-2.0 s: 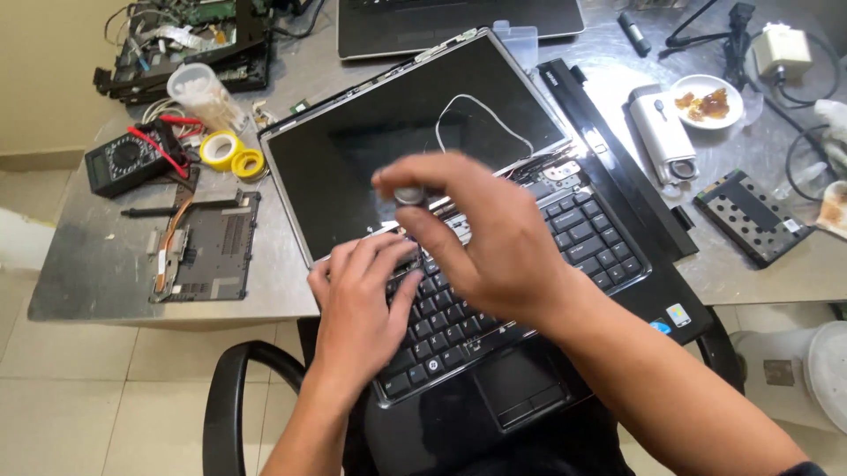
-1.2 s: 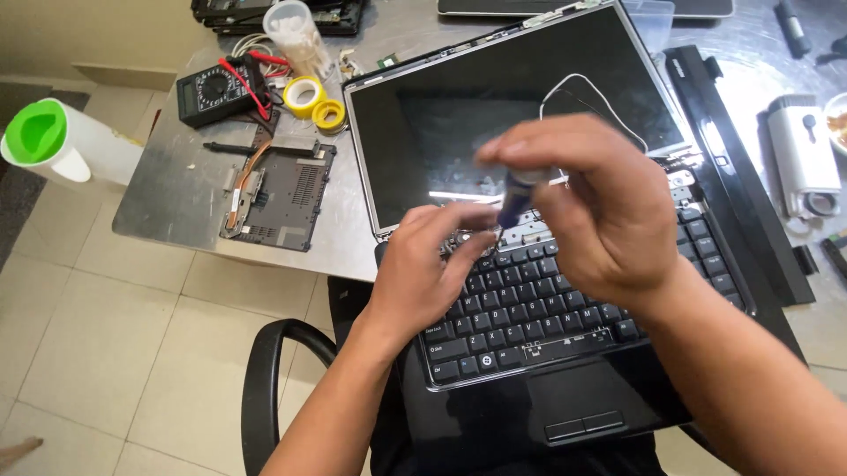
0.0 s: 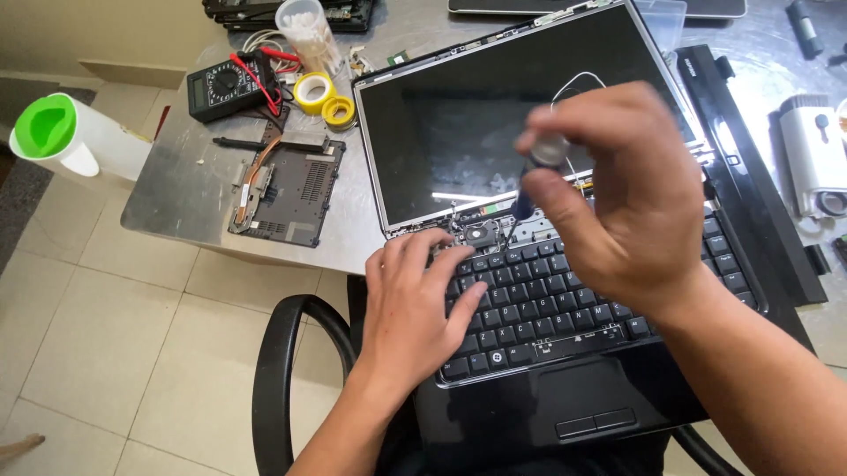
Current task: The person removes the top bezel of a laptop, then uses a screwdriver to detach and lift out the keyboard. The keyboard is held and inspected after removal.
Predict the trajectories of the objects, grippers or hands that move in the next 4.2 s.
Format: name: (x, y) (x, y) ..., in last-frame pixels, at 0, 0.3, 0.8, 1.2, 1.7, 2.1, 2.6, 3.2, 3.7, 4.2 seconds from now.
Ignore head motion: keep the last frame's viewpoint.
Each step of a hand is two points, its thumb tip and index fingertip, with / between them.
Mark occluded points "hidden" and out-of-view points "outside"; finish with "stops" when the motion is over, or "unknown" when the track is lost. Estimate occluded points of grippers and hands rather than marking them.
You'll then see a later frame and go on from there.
blue-handled screwdriver: (528, 196) (531, 201) (525, 197) (530, 196) (530, 209) (560, 209) (582, 213) (628, 195) (710, 193) (768, 191)
left hand: (480, 287)/(467, 251) (501, 276)/(489, 239) (502, 274)/(497, 247) (501, 274)/(494, 249) (500, 274)/(495, 248) (498, 264)/(497, 248) (498, 249)/(501, 239) (487, 240)/(473, 237) (340, 192)/(340, 184) (343, 204)/(340, 180)
right hand: (533, 169)/(546, 118) (529, 178)/(540, 140) (532, 217)/(508, 151) (531, 187)/(540, 130) (536, 214)/(547, 151) (595, 201)/(604, 142) (616, 211)/(651, 166) (711, 200)/(789, 155) unknown

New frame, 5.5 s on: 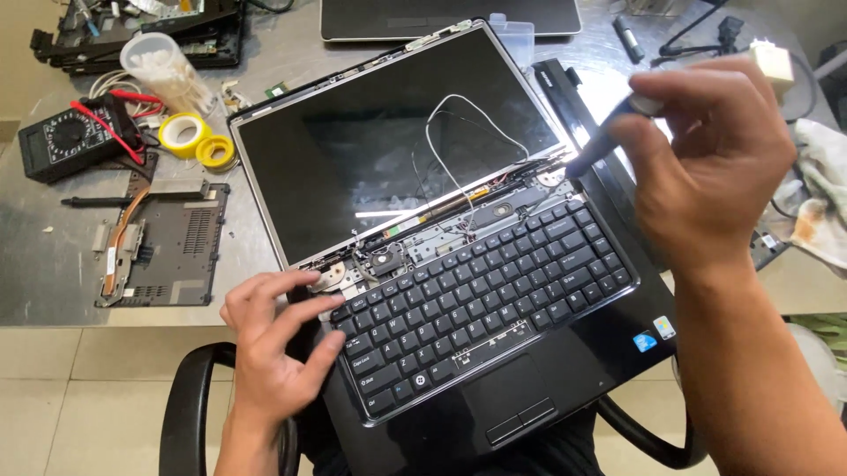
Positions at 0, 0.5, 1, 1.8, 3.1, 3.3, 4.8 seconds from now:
left hand: (344, 331)/(338, 301) (363, 343)/(349, 299) (381, 338)/(351, 300) (388, 335)/(356, 294) (361, 389)/(295, 336) (364, 391)/(296, 336) (353, 368)/(292, 322)
right hand: (622, 104)/(645, 81) (629, 125)/(644, 90) (626, 109)/(637, 87) (618, 169)/(623, 102) (623, 113)/(624, 81) (649, 109)/(625, 71) (643, 107)/(633, 59)

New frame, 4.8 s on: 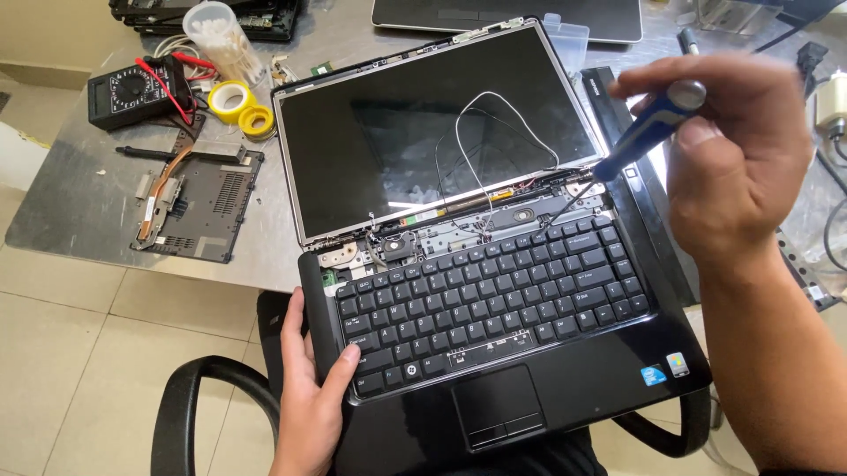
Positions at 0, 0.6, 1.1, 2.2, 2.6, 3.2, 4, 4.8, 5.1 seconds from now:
blue-handled screwdriver: (614, 161) (614, 155) (643, 167) (725, 155) (738, 153) (714, 156) (718, 147) (709, 129) (734, 135)
left hand: (350, 348)/(301, 293) (351, 348)/(300, 293) (351, 338)/(336, 298) (254, 202)/(253, 190) (254, 215)/(239, 180) (297, 291)/(283, 264) (387, 322)/(382, 281) (400, 315)/(391, 274) (411, 313)/(395, 269)
right hand: (685, 125)/(680, 71) (652, 111)/(687, 62) (732, 138)/(786, 89) unknown

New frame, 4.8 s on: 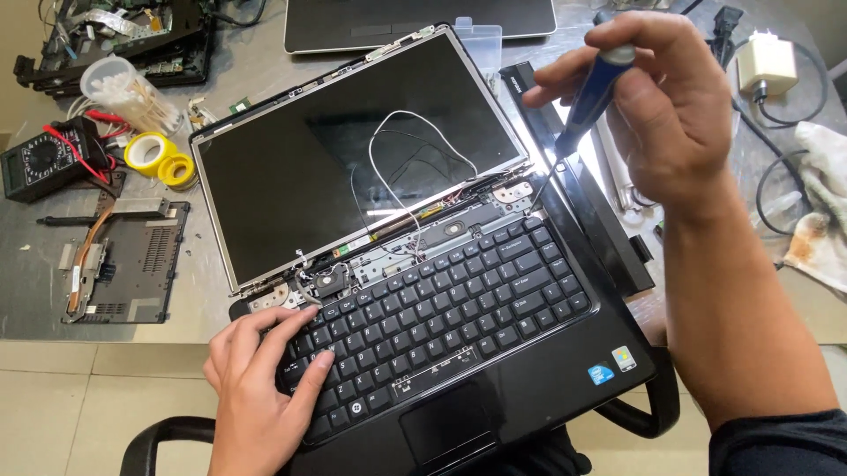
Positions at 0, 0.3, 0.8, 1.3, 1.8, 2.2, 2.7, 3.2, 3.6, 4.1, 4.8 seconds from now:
blue-handled screwdriver: (572, 136) (594, 140) (592, 126) (593, 138) (601, 137) (596, 137) (569, 135) (561, 144) (558, 143) (564, 138) (565, 137)
black laptop keyboard: (434, 328) (434, 328) (434, 328) (434, 328) (434, 328) (434, 328) (434, 328) (434, 328) (444, 312) (440, 307) (427, 265)
left hand: (328, 355)/(316, 313) (340, 351)/(320, 307) (345, 337)/(325, 310) (349, 330)/(326, 310) (356, 328)/(322, 311) (355, 319)/(316, 313) (356, 304)/(324, 309) (344, 293)/(319, 306) (336, 279)/(314, 299) (311, 284)/(295, 306) (260, 278)/(249, 304)
right hand: (622, 78)/(598, 45) (645, 79)/(638, 44) (646, 65)/(644, 30) (623, 90)/(647, 44) (627, 104)/(634, 54) (608, 108)/(637, 56) (590, 100)/(607, 67) (581, 103)/(568, 97) (576, 113)/(576, 106) (583, 110)/(586, 93) (584, 109)/(588, 90)

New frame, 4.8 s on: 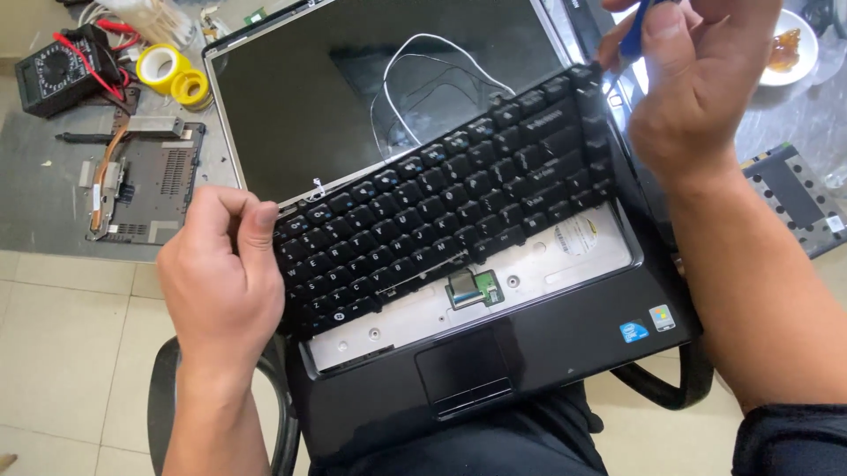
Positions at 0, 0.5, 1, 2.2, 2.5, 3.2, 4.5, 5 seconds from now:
blue-handled screwdriver: (631, 44) (676, 24) (669, 22) (661, 246) (659, 302) (474, 343) (498, 296) (506, 309)
black laptop keyboard: (447, 201) (514, 343) (505, 356) (387, 215) (374, 210) (381, 216) (371, 209) (374, 208)
left hand: (264, 200)/(254, 229) (337, 373)/(299, 348) (340, 397)/(277, 393) (240, 259)/(201, 244) (241, 250)/(201, 238) (248, 236)/(214, 219) (234, 220)/(210, 199) (238, 217)/(210, 197)
right hand: (663, 3)/outside outside outside unknown

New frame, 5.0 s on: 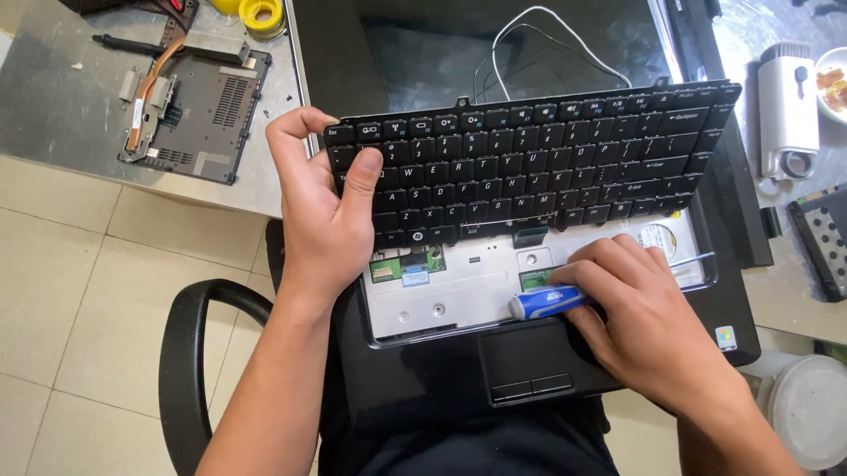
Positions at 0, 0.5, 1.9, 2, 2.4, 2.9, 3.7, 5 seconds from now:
blue-handled screwdriver: (562, 299) (719, 265) (753, 156) (758, 178) stops
black laptop keyboard: (527, 165) (522, 91) (419, 201) (445, 220) (514, 365) outside outside (312, 382)
left hand: (370, 151)/(333, 126) (294, 131)/(268, 118) (288, 338)/(280, 282) (284, 352)/(277, 298) (265, 426)/(276, 357) outside outside (398, 474)/(418, 414)
right hand: (567, 298)/(559, 284) (690, 253)/(708, 241) (748, 283)/(798, 211) (724, 323)/(781, 236) (727, 343)/(776, 259) (734, 353)/(819, 347) outside outside

